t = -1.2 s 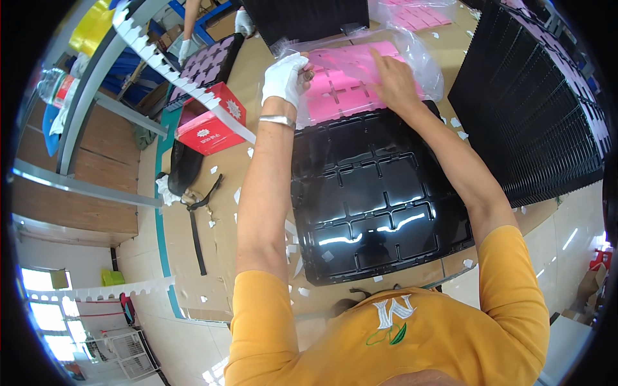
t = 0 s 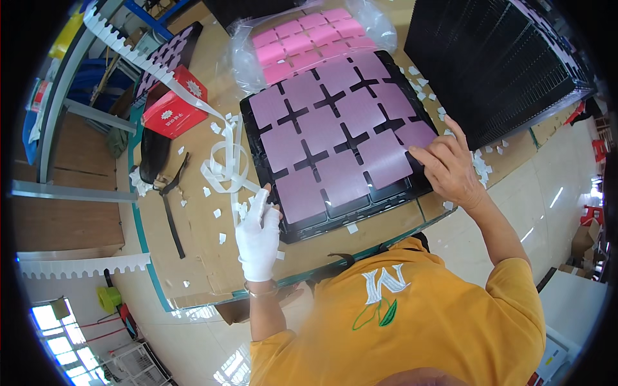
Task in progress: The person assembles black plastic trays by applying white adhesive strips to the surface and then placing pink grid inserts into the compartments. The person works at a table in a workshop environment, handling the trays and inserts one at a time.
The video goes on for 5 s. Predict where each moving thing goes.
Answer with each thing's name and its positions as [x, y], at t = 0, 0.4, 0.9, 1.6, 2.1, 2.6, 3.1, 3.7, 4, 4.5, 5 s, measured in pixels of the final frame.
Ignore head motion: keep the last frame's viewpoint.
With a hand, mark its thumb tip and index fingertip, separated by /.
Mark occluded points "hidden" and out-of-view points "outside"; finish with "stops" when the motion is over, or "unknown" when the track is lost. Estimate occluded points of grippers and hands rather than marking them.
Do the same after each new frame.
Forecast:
pink grid insert sheet: [338, 133] [339, 138] [337, 130] [352, 148] [347, 135] [315, 61] [299, 62] [331, 123] [336, 129] [340, 131] [342, 134]
left hand: [273, 210]/[265, 187] [270, 211]/[257, 191] [336, 213]/[313, 175] [297, 230]/[305, 221] [302, 226]/[293, 193] [219, 110]/[220, 95] [228, 137]/[230, 127] [269, 206]/[275, 202] [275, 218]/[282, 214] [279, 224]/[286, 219] [280, 227]/[288, 222]
right hand: [431, 157]/[415, 146] [439, 155]/[428, 147] [437, 129]/[422, 104] [441, 161]/[420, 147] [437, 116]/[416, 91] [380, 7]/[372, 1] [404, 48]/[389, 40] [438, 143]/[428, 136] [439, 160]/[430, 154] [439, 166]/[431, 164] [442, 167]/[432, 164]

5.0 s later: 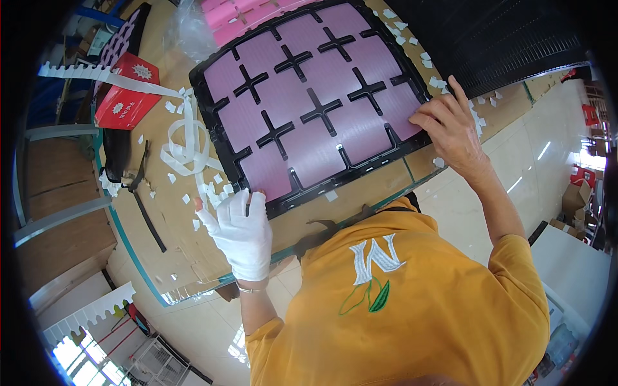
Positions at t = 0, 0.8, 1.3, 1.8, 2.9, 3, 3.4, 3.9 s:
pink grid insert sheet: [307, 89] [307, 91] [306, 92] [307, 88] [311, 90] [310, 89] [306, 54] hidden
black plastic tray: [307, 93] [307, 93] [307, 93] [307, 93] [307, 93] [308, 93] [313, 54] hidden
left hand: [251, 204]/[258, 199] [235, 244]/[240, 222] [284, 225]/[265, 200] [270, 209]/[246, 169] [212, 151]/[207, 144] [222, 154]/[219, 149] [191, 160]/[191, 146] unknown
right hand: [431, 120]/[418, 117] [461, 132]/[449, 121] [434, 136]/[423, 125] [431, 102]/[414, 83] [419, 65]/[419, 62] [419, 70]/[417, 71] [462, 19]/[458, 18] unknown

